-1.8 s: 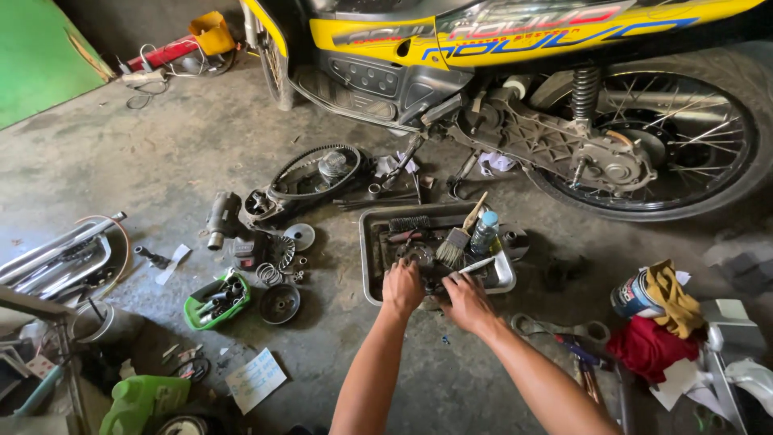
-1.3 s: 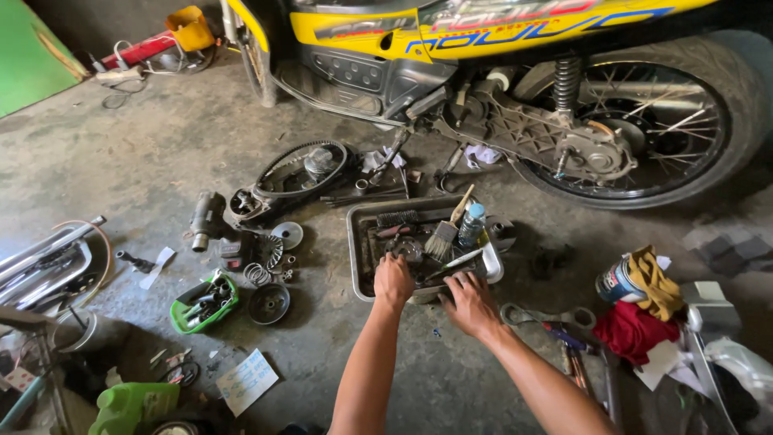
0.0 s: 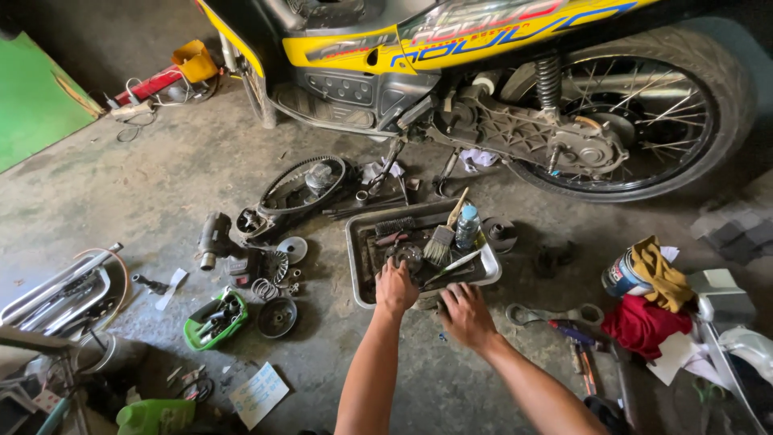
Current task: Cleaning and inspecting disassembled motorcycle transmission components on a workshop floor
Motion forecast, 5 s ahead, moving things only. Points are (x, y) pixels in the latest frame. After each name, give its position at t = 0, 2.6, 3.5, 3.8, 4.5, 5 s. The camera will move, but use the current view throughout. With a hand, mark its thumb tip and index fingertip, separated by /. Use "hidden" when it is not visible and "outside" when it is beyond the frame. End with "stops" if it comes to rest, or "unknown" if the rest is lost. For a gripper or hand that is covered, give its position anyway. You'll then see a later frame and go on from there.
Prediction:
green and white toothbrush: (457, 265) (457, 265) (457, 265) (462, 286) (474, 276) (455, 270)
round metal clutch assembly: (408, 259) (410, 270) (422, 271) (418, 272) (419, 277) (414, 272)
left hand: (415, 283)/(405, 269) (415, 265)/(408, 260) (418, 293)/(413, 276) (411, 291)/(407, 279) (425, 296)/(424, 287) (422, 298)/(421, 289)
right hand: (439, 304)/(440, 293) (456, 433)/outside (462, 284)/(457, 276) (470, 285)/(467, 280) (473, 283)/(470, 272) (467, 285)/(466, 275)

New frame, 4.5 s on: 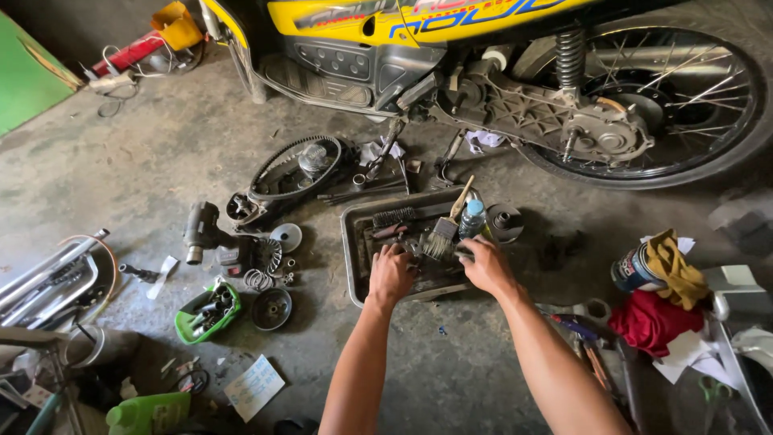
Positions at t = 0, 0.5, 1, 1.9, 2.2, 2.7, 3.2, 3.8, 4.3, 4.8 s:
small plastic bottle with blue cap: (471, 220) (471, 220) (474, 222) (447, 245) (444, 250) (447, 238) (455, 246) (441, 239) (440, 248) (439, 251)
green and white toothbrush: (460, 253) (443, 246) (419, 247) stops
left hand: (414, 272)/(412, 264) (411, 275)/(410, 266) (390, 275)/(387, 269) (371, 256)/(372, 259) (375, 256)/(375, 259) (378, 254)/(380, 248) (384, 256)/(385, 254) (368, 255)/(372, 256) (366, 264)/(367, 262) (363, 262)/(366, 265)
right hand: (462, 259)/(459, 249) (456, 262)/(455, 252) (468, 240)/(476, 240) (454, 271)/(441, 232) (452, 269)/(443, 236) (461, 255)/(456, 231) (464, 265)/(461, 238) (454, 252)/(448, 230) (449, 263)/(440, 240) (446, 270)/(435, 245)

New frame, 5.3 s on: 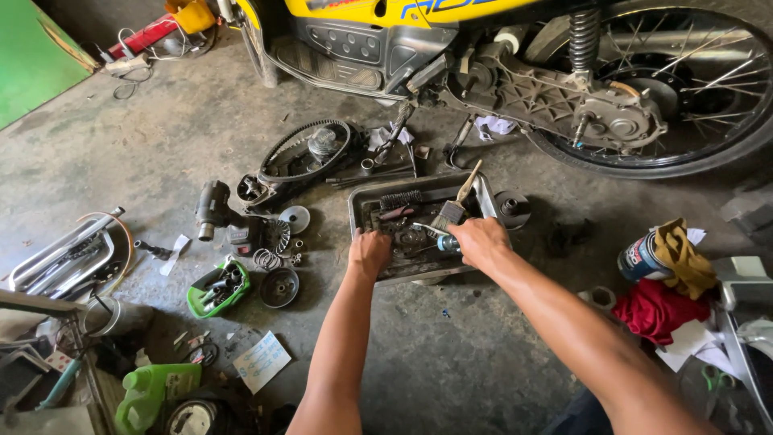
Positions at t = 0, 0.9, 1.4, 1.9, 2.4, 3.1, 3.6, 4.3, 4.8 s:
small plastic bottle with blue cap: (458, 244) (459, 237) (444, 235) (452, 229) (452, 243) (485, 205) (477, 213) stops
green and white toothbrush: (435, 230) (435, 230) (435, 230) (435, 230) (435, 230) (435, 230) (432, 232) (427, 240) (417, 250)
left hand: (378, 245)/(381, 251) (383, 244)/(385, 250) (391, 246)/(388, 246) (387, 245)/(385, 243) (385, 243)/(387, 239) (393, 246)/(396, 243) (392, 242)/(395, 244) (402, 258)/(397, 229) (402, 261)/(399, 226)
right hand: (471, 252)/(457, 235) (469, 232)/(463, 233) (456, 232)/(445, 227) (462, 225)/(455, 220) (465, 244)/(449, 234) (470, 210)/(491, 197) (469, 238)/(469, 237) (452, 262)/(452, 249) (438, 264)/(435, 258)

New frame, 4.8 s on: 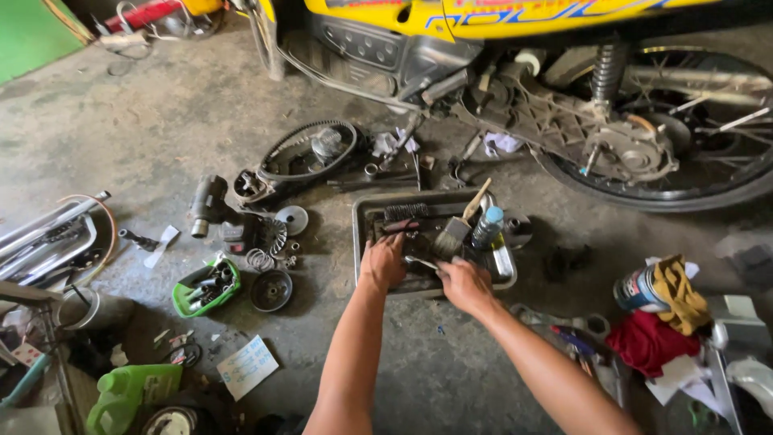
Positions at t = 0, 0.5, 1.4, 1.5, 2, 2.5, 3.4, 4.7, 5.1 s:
green and white toothbrush: (429, 265) (443, 251) (442, 263) (446, 260) (445, 267) (442, 264) (451, 262) (438, 269) (452, 260)
right hand: (441, 275)/(437, 268) (454, 260)/(444, 255) (450, 267)/(444, 264) (452, 266)/(447, 263) (448, 270)/(442, 266) (444, 270)/(438, 266) (455, 267)/(446, 261) (444, 272)/(437, 269) (451, 265)/(446, 264)

